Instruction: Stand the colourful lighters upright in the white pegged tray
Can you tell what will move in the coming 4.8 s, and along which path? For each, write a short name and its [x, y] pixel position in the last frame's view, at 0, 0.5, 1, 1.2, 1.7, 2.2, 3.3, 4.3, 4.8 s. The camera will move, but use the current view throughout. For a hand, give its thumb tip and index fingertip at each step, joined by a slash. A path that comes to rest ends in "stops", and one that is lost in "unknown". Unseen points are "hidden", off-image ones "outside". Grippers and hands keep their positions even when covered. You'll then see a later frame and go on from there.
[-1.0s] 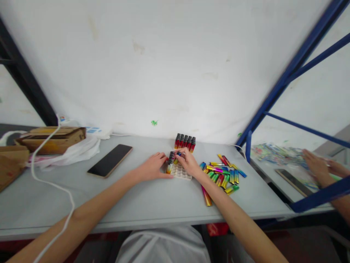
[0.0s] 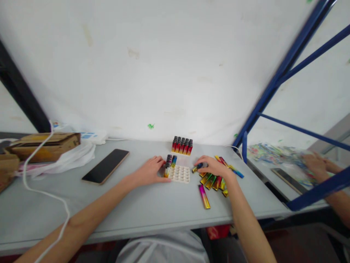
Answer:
blue and gold lighter: [197, 167] [196, 154] [192, 156] [193, 158] [190, 157] [178, 162] [174, 164] stops
magenta and gold lighter: [213, 166] [213, 166] [213, 166] [213, 166] [213, 166] [213, 166] [213, 166] [196, 155] [190, 161]
right hand: [197, 171]/[195, 167] [191, 154]/[192, 154] [187, 153]/[187, 159] [186, 154]/[191, 164] [184, 155]/[185, 160] [178, 161]/[181, 166] [208, 172]/[207, 168] [190, 152]/[194, 159] [189, 151]/[190, 165]

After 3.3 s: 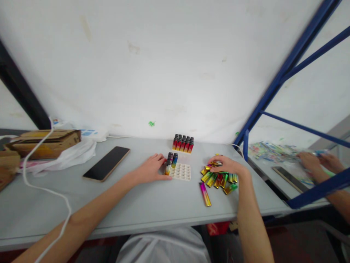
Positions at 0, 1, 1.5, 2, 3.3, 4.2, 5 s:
magenta and gold lighter: [214, 164] [197, 152] [191, 158] [193, 157] [174, 162] stops
silver and gold lighter: hidden hidden [212, 164] [212, 164] [212, 164] [212, 160] [190, 148]
right hand: [209, 170]/[208, 166] [191, 150]/[195, 157] [190, 148]/[191, 163] [193, 148]/[190, 163] [174, 164]/[174, 162] [209, 163]/[209, 161] [186, 140]/[187, 150]

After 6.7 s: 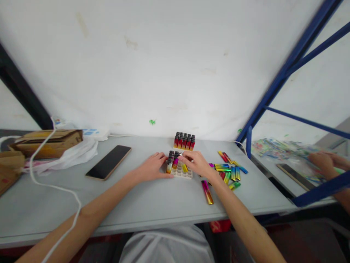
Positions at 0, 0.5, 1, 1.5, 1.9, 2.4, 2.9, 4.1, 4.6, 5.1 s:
silver and gold lighter: [183, 164] [175, 165] [175, 165] [175, 165] [175, 165] [175, 165] [175, 165] hidden hidden hidden
pink and gold lighter: [211, 165] [211, 165] [211, 165] [211, 165] [205, 161] [194, 148] [190, 149] [178, 165] stops
right hand: [178, 158]/[187, 163] [173, 164]/[179, 166] [173, 166]/[179, 169] [196, 155]/[197, 158] [204, 162]/[205, 161] [193, 140]/[191, 147] [184, 146]/[187, 156] [176, 164]/[182, 168] [178, 163]/[184, 168] [221, 156]/[220, 155]

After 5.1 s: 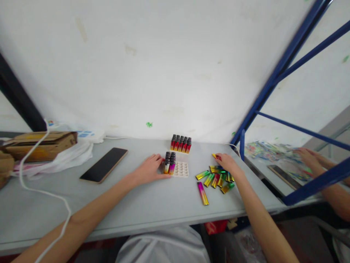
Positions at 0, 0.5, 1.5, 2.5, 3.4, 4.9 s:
red and gold lighter: [217, 156] [198, 158] [187, 153] [188, 149] [179, 158] [177, 158]
red and gold lighter: [222, 160] [222, 160] [222, 160] [222, 160] [222, 160] [191, 152]
right hand: [216, 158]/[215, 157] [199, 159]/[198, 158] [185, 146]/[183, 153] [182, 149]/[182, 156] [176, 159]/[179, 162] [188, 149]/[192, 159]

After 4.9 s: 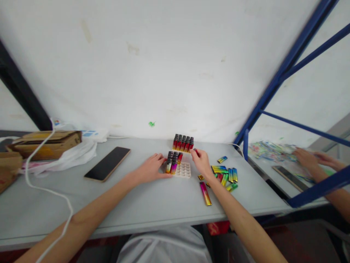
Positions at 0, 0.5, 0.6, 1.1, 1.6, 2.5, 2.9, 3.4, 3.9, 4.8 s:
red and gold lighter: [194, 151] [192, 151] [192, 151] [195, 154] [190, 154] [180, 160] stops
green and gold lighter: [201, 177] [201, 177] [201, 177] [201, 177] [201, 177] [201, 177] [201, 177] [203, 168] [197, 153] [198, 153]
right hand: [191, 149]/[194, 159] [187, 149]/[188, 156] [187, 149]/[187, 155] [188, 149]/[193, 159] [184, 151]/[186, 157] [178, 160]/[184, 166] [192, 158]/[194, 162] [203, 173]/[204, 170] [194, 149]/[197, 153] [192, 150]/[195, 159]

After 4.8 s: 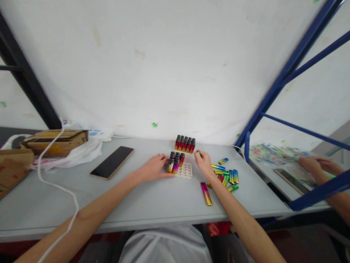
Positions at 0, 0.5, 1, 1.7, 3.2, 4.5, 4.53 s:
green and gold lighter: [200, 154] [187, 163] [182, 164] [181, 164] [181, 164] hidden hidden
blue and gold lighter: [223, 161] [223, 161] [223, 161] [225, 160] [198, 154] [183, 165] [183, 165]
right hand: [194, 150]/[196, 159] [184, 157]/[188, 163] [181, 163]/[186, 168] [220, 162]/[217, 159] [196, 146]/[199, 157] [180, 162]/[183, 160] [180, 162]/[183, 160]

